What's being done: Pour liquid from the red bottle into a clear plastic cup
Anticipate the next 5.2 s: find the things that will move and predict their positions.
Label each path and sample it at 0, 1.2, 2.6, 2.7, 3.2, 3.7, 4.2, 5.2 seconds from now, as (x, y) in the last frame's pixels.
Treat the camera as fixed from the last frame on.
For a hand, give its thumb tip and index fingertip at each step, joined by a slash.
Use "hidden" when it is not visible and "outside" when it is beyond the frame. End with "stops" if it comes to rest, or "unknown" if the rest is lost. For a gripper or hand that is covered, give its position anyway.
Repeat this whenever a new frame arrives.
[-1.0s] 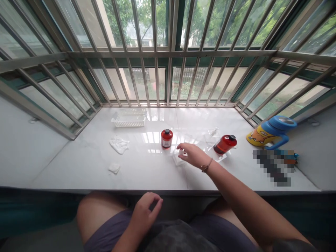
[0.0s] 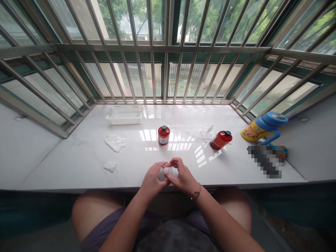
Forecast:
crumpled white tissue: (169, 171) (170, 171) (170, 172) (170, 171) (170, 171) (172, 172) (177, 163) (174, 168)
left hand: (167, 178)/(169, 165) (172, 177)/(168, 163) stops
right hand: (167, 175)/(171, 163) (172, 177)/(178, 161) (165, 180)/(174, 159) (165, 180)/(176, 159) (165, 182)/(174, 161) (167, 174)/(176, 157) (178, 168)/(189, 152) (176, 173)/(185, 157)

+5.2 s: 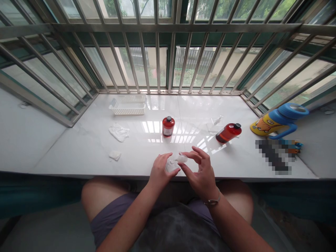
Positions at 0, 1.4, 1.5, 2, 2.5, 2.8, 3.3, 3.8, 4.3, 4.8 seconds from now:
clear plastic cup: (172, 165) (175, 158) stops
red bottle with white label: (168, 127) (168, 127) (168, 127) (168, 127) (168, 127) (168, 127) (168, 127) (168, 126) (149, 133) (162, 181)
black bottle cap: (169, 119) (169, 119) (169, 119) (169, 119) (169, 119) (169, 119) (169, 119) (169, 118) (146, 127) (166, 177)
crumpled white tissue: (181, 159) (181, 172) (174, 174) (118, 155) (114, 156) (115, 156) (119, 156) stops
left hand: (176, 168)/(173, 155) (174, 170)/(176, 174) (172, 171)/(176, 175) (120, 158)/(117, 154) (108, 156)/(109, 151) (109, 157)/(111, 149) (137, 146)/(136, 139) (174, 130)/(165, 118) (156, 138)/(144, 126) (169, 187)/(159, 169)
right hand: (181, 164)/(192, 148) (181, 178)/(186, 173) (176, 180)/(178, 175) (175, 183)/(173, 173) (177, 187)/(174, 180) (178, 185)/(174, 184) (178, 184)/(178, 182) (187, 190)/(183, 189) (197, 185)/(194, 185) (178, 190)/(180, 181)

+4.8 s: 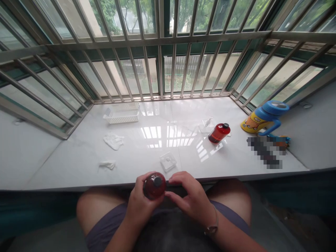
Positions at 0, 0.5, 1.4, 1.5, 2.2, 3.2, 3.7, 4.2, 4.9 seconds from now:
red bottle with white label: (154, 186) (162, 190) (163, 190) (163, 190) (164, 191) (164, 192) (165, 191) (165, 191) (147, 171)
black bottle cap: (157, 182) (169, 186) (169, 185) (169, 185) (169, 186) (169, 187) (171, 188) (170, 187) (180, 175)
left hand: (162, 192)/(152, 174) (166, 195)/(160, 177) (168, 197)/(162, 178) (167, 196)/(162, 179) (167, 197)/(161, 179) (167, 198)/(162, 179) (169, 198)/(164, 180) (169, 199)/(163, 180) (157, 175)/(142, 164)
right hand: (168, 193)/(170, 184) (167, 191)/(166, 183) (172, 192)/(170, 173) (172, 194)/(170, 173) (171, 196)/(167, 176) (171, 196)/(164, 175) (176, 194)/(165, 179) (170, 194)/(163, 180) (180, 179)/(177, 172)

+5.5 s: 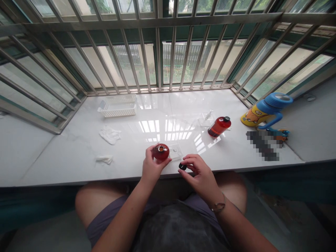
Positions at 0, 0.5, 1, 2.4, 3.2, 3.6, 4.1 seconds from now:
red bottle with white label: (161, 154) (163, 153) (163, 153) (159, 154) (181, 186) (185, 182) (204, 172)
black bottle cap: (183, 167) (172, 172) (161, 171) (128, 156) stops
left hand: (170, 159)/(156, 147) (169, 180)/(166, 170) (161, 174)/(158, 169) (166, 159)/(156, 147) (196, 206)/(180, 170) (198, 201)/(184, 166) (181, 166)/(170, 142)
right hand: (181, 170)/(181, 165) (171, 175)/(171, 170) (169, 178)/(168, 169) (175, 184)/(175, 180) (201, 188)/(180, 171) (176, 194)/(182, 170) (190, 178)/(201, 162)

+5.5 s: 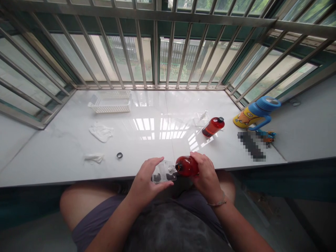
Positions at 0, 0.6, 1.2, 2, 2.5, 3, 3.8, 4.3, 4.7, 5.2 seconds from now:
right hand: (189, 167)/(191, 154) (191, 165)/(189, 153) (193, 164)/(190, 152) (195, 162)/(189, 151) stops

